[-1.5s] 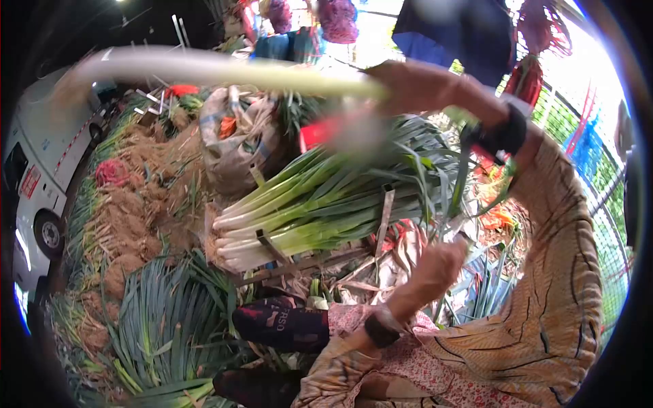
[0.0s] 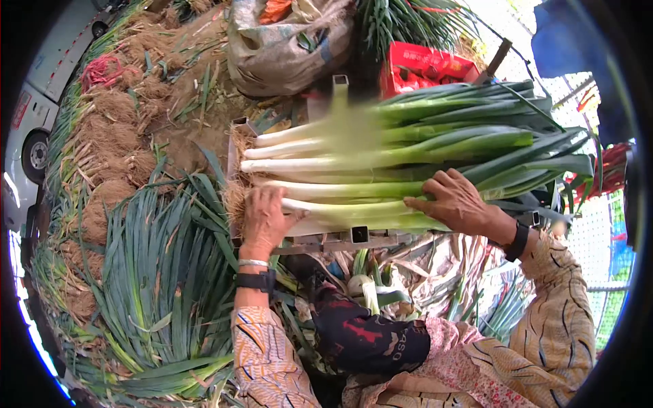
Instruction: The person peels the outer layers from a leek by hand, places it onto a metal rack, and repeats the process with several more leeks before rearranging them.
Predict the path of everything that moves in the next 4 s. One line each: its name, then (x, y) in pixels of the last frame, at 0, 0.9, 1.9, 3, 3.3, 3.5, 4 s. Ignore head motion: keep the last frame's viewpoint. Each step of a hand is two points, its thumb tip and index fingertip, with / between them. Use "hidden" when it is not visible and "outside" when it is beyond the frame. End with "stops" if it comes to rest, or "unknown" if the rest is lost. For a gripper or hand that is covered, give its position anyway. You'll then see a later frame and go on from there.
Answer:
peeled leek with long white stem: (393, 213) (411, 218) stops
thick peeled leek: hidden (451, 168) (424, 150) (410, 169) (399, 209) (393, 215) (393, 213)
left hand: (311, 212)/(285, 194) (310, 217)/(285, 215) (282, 184)/(257, 170) (276, 189)/(272, 171) (272, 229)/(269, 213) (261, 227)/(262, 214) (253, 219)/(256, 213)
right hand: (433, 210)/(412, 202) (424, 259)/(411, 249) (466, 148)/(441, 137) (443, 176)/(418, 153) (430, 212)/(411, 195) stops

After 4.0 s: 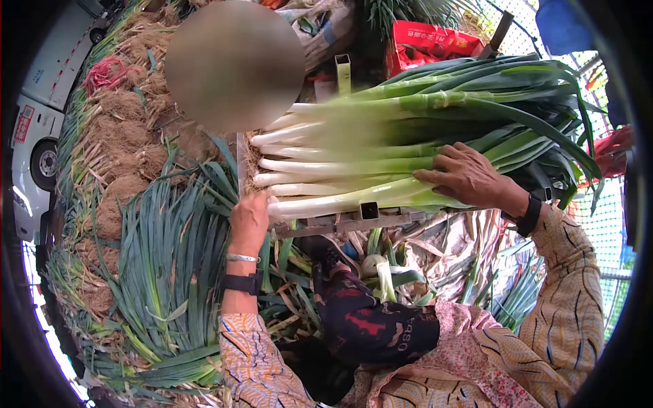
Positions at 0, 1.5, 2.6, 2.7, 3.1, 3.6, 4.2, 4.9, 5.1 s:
thick peeled leek: (403, 190) (416, 175) (408, 195) (407, 192) (405, 197) (403, 193) (425, 180) (425, 178) (418, 187)
left hand: (263, 201)/(266, 195) (291, 206)/(284, 191) (296, 218)/(289, 198) (296, 216)/(289, 196) (299, 217)/(293, 205) stops
right hand: (439, 191)/(421, 175) (450, 179)/(428, 157) (446, 201)/(433, 182) (446, 198)/(432, 178) (445, 199)/(432, 186) (443, 254)/(430, 239) (487, 189)/(490, 168) (504, 174)/(509, 155) (499, 188)/(503, 166)

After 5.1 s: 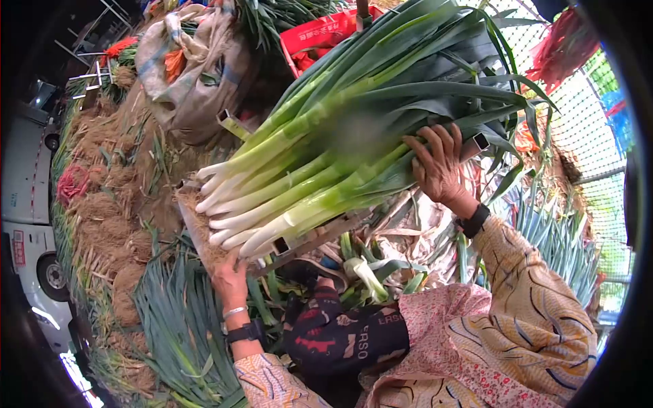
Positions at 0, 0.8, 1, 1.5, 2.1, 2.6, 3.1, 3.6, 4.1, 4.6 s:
thick peeled leek: (342, 193) (316, 209) (316, 209) (316, 209) (316, 209) (316, 209) (316, 209) (316, 209) hidden hidden
leek with blue-green leaves: hidden (251, 405) (251, 405) (251, 405) (251, 405) (251, 405) (251, 405) (251, 405) outside outside
left hand: (245, 260)/(236, 251) (251, 334)/(241, 329) (310, 358)/(305, 355) (332, 348)/(331, 344) (339, 346)/(338, 345) (343, 345)/(343, 345) (348, 341)/(346, 339) (340, 341)/(339, 338) (300, 350)/(300, 350) (264, 374)/(273, 370)
right hand: (416, 162)/(409, 138) (333, 240)/(306, 218) (334, 235)/(308, 216) (241, 354)/(209, 347) (326, 222)/(303, 210) (327, 226)/(309, 212) (325, 231)/(304, 217) (328, 226)/(303, 206) (336, 224)/(307, 210) (326, 202)/(298, 190)

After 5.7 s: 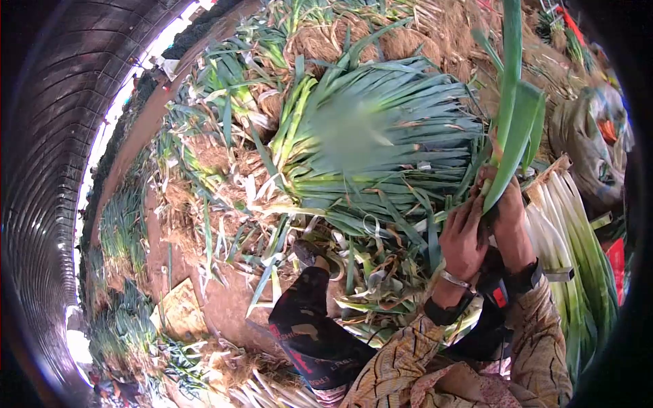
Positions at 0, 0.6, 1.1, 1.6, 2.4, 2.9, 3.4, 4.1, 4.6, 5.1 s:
leek with blue-green leaves: (500, 163) (535, 160) (497, 183) (474, 192) (509, 181) (524, 182) (530, 177) (521, 180) (530, 188) (509, 183)
strip of outer leek skin: hidden hidden hidden hidden hidden (502, 272) (358, 343) (411, 317) (376, 349) (319, 395)
left hand: (478, 221)/(480, 197) (388, 339)/(393, 332) (497, 223)/(487, 202) (474, 229)/(468, 221) (494, 229)/(485, 214) (499, 283)/(494, 276) (254, 378)/(273, 371) (394, 313)/(386, 287) (351, 357)/(352, 339) (277, 379)/(278, 372)
right hand: (485, 172)/(483, 154) (520, 166)/(515, 158) (511, 209)/(495, 173) (498, 207)/(489, 180) (513, 168)/(513, 147) (524, 156)/(522, 154) (549, 143)/(543, 145) (544, 148)/(540, 141) (543, 144)/(539, 146) (530, 138)/(527, 144)

